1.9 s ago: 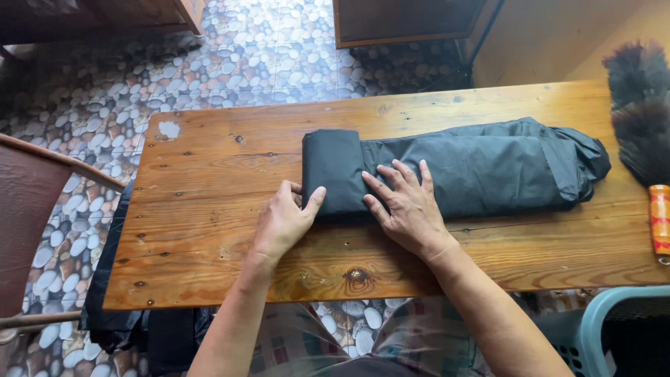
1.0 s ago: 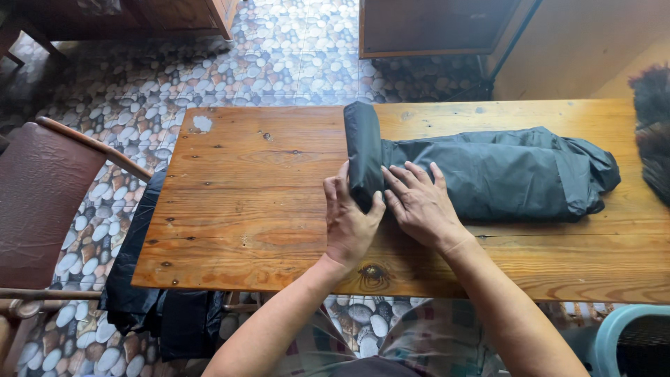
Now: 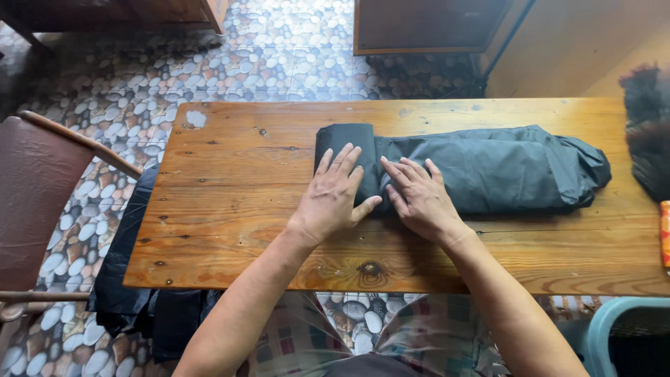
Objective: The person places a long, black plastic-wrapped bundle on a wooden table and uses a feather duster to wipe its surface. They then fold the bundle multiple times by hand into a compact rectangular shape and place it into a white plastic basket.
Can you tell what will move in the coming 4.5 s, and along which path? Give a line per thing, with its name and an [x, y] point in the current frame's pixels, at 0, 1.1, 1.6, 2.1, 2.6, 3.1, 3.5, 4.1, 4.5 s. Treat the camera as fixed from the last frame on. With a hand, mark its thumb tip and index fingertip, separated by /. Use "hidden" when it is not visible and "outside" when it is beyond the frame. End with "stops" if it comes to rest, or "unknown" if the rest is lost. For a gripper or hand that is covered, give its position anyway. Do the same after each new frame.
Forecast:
black plastic bundle: [461, 171] [452, 169] [455, 167] [454, 165] [394, 165] stops
left hand: [380, 199]/[363, 169] [411, 195]/[395, 154] [409, 193]/[394, 154] [409, 194]/[391, 157] [411, 198]/[392, 168] [373, 216]/[363, 162] [353, 190]/[341, 143] [347, 184]/[338, 141] [368, 209]/[369, 159]
right hand: [388, 190]/[380, 159] [572, 219]/[571, 209] [529, 191]/[542, 188] [473, 180]/[498, 172] [443, 211]/[457, 160] [401, 210]/[417, 145] [387, 191]/[391, 148] [374, 200]/[368, 161] [376, 201]/[365, 173]

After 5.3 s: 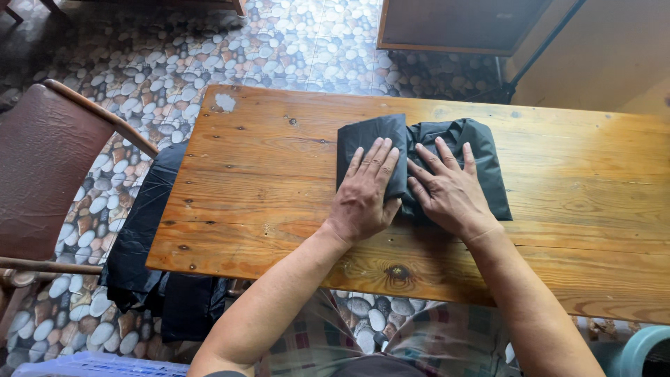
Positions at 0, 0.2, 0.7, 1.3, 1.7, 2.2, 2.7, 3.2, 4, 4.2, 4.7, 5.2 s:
black plastic bundle: [421, 168] [416, 166] [411, 169] [413, 170] [414, 168] [411, 169] [411, 166] [408, 167] stops
left hand: [397, 200]/[396, 149] [399, 207]/[401, 156] [400, 209]/[400, 160] [402, 208]/[403, 161] [403, 209]/[402, 161] [402, 207]/[399, 157] [398, 204]/[395, 156] [398, 198]/[394, 150] [398, 191]/[407, 174] [396, 191]/[406, 174] [396, 190]/[403, 170] [392, 188]/[395, 150]
right hand: [410, 181]/[402, 160] [409, 185]/[402, 166] [413, 166]/[433, 139] [413, 165]/[432, 138] [443, 159]/[452, 132] [474, 225]/[497, 179] [481, 215]/[481, 171] [472, 216]/[462, 175] [468, 215]/[461, 175] [467, 220]/[461, 176] [408, 175]/[407, 149] [400, 183]/[390, 160]

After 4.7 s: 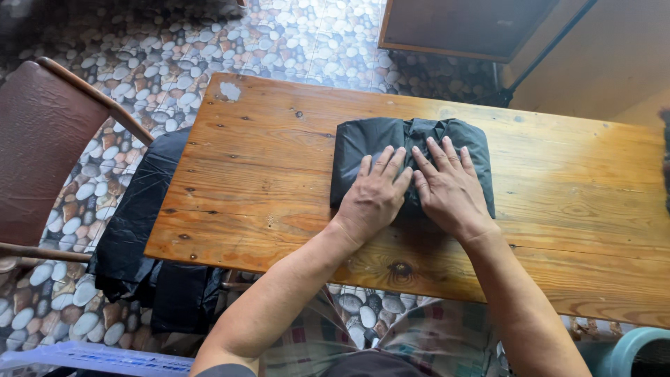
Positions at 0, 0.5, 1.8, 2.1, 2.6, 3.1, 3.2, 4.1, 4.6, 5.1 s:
black plastic bundle: [411, 168] [412, 164] [413, 165] [414, 161] [382, 151] [367, 151] [367, 151] [417, 148] [433, 140] [399, 124]
left hand: [402, 188]/[410, 169] [399, 187]/[405, 148] [408, 199]/[404, 166] [407, 200]/[402, 167] [374, 159]/[376, 142] [357, 140]/[340, 133] [355, 142]/[338, 137] [383, 145]/[369, 114] [402, 118]/[383, 129] [388, 122]/[356, 116]
right hand: [415, 175]/[414, 149] [405, 182]/[395, 159] [451, 185]/[473, 178] [439, 183]/[475, 166] [390, 184]/[424, 148] [370, 211]/[363, 163] [369, 212]/[360, 165] [409, 152]/[441, 138] [426, 152]/[487, 119] [408, 144]/[452, 103]

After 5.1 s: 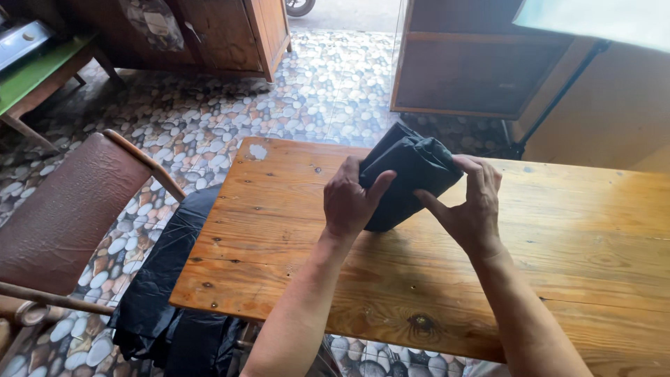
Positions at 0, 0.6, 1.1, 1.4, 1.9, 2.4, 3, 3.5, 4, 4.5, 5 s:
black plastic bundle: [406, 178] [417, 190] [419, 195] [415, 197] [424, 226] [426, 237] [432, 233] [436, 236] [454, 221] [458, 224] [461, 223]
left hand: [396, 176]/[368, 172] [408, 191]/[377, 179] [414, 200]/[379, 181] [415, 202]/[380, 185] [444, 247]/[416, 213] [427, 237]/[415, 198] [427, 205]/[408, 192] [429, 203]/[411, 205] [443, 221]/[425, 193] [450, 216]/[426, 217] [461, 230]/[435, 219]
right hand: [416, 195]/[452, 158] [431, 200]/[452, 180] [439, 208]/[445, 190] [441, 199]/[443, 192] [441, 215]/[425, 193] [449, 200]/[453, 224] [473, 174]/[457, 201] [472, 177]/[471, 176] [477, 181]/[484, 205] [473, 180]/[479, 198] [480, 174]/[484, 201]

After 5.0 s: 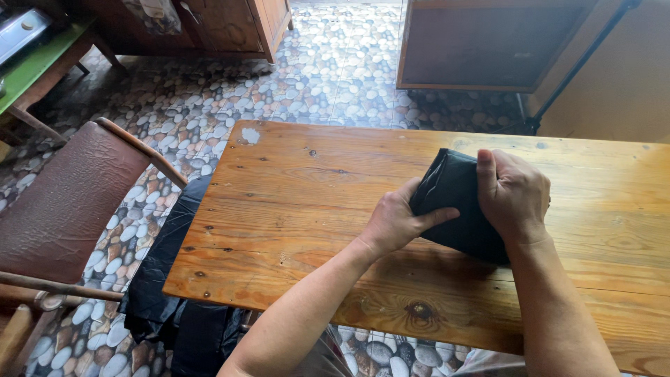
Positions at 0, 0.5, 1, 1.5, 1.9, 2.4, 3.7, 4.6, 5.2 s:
black plastic bundle: [464, 205] [465, 214] [460, 216] [457, 213] [433, 169] [410, 155] [412, 156] [415, 165] [416, 172]
left hand: [463, 213]/[435, 201] [467, 211]/[432, 158] [454, 198]/[421, 169] [442, 185]/[413, 155] [400, 151]/[398, 145] [381, 134]/[374, 145] [387, 136]/[376, 144] [393, 142]/[381, 149] [382, 135]/[382, 153]
right hand: [486, 149]/[491, 179] [445, 156]/[452, 182] [434, 158]/[441, 185] [450, 157]/[456, 177] [526, 135]/[520, 136] [457, 153]/[469, 137] [451, 154]/[452, 155] [464, 149]/[459, 154] [459, 155]/[455, 153]

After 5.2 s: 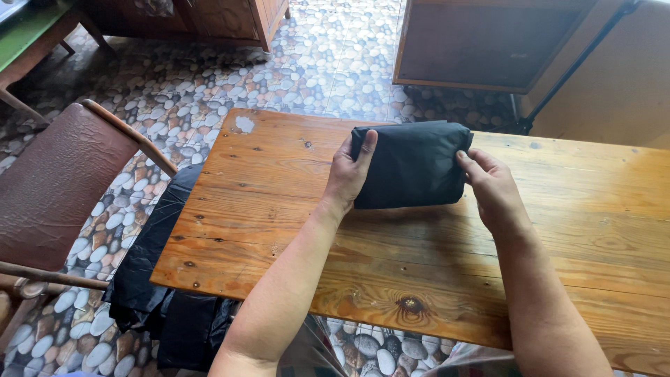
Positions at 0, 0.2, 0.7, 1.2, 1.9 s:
black plastic bundle: [410, 165] [414, 180] [425, 198] [435, 203] [433, 204]
left hand: [378, 126]/[377, 145] [395, 135]/[390, 153] [409, 146]/[407, 164] [400, 147]/[413, 170] [424, 173]/[393, 147]
right hand: [455, 150]/[450, 147] [452, 157]/[463, 123] [431, 153]/[425, 147] [425, 155]/[437, 165] [415, 163]/[431, 168]

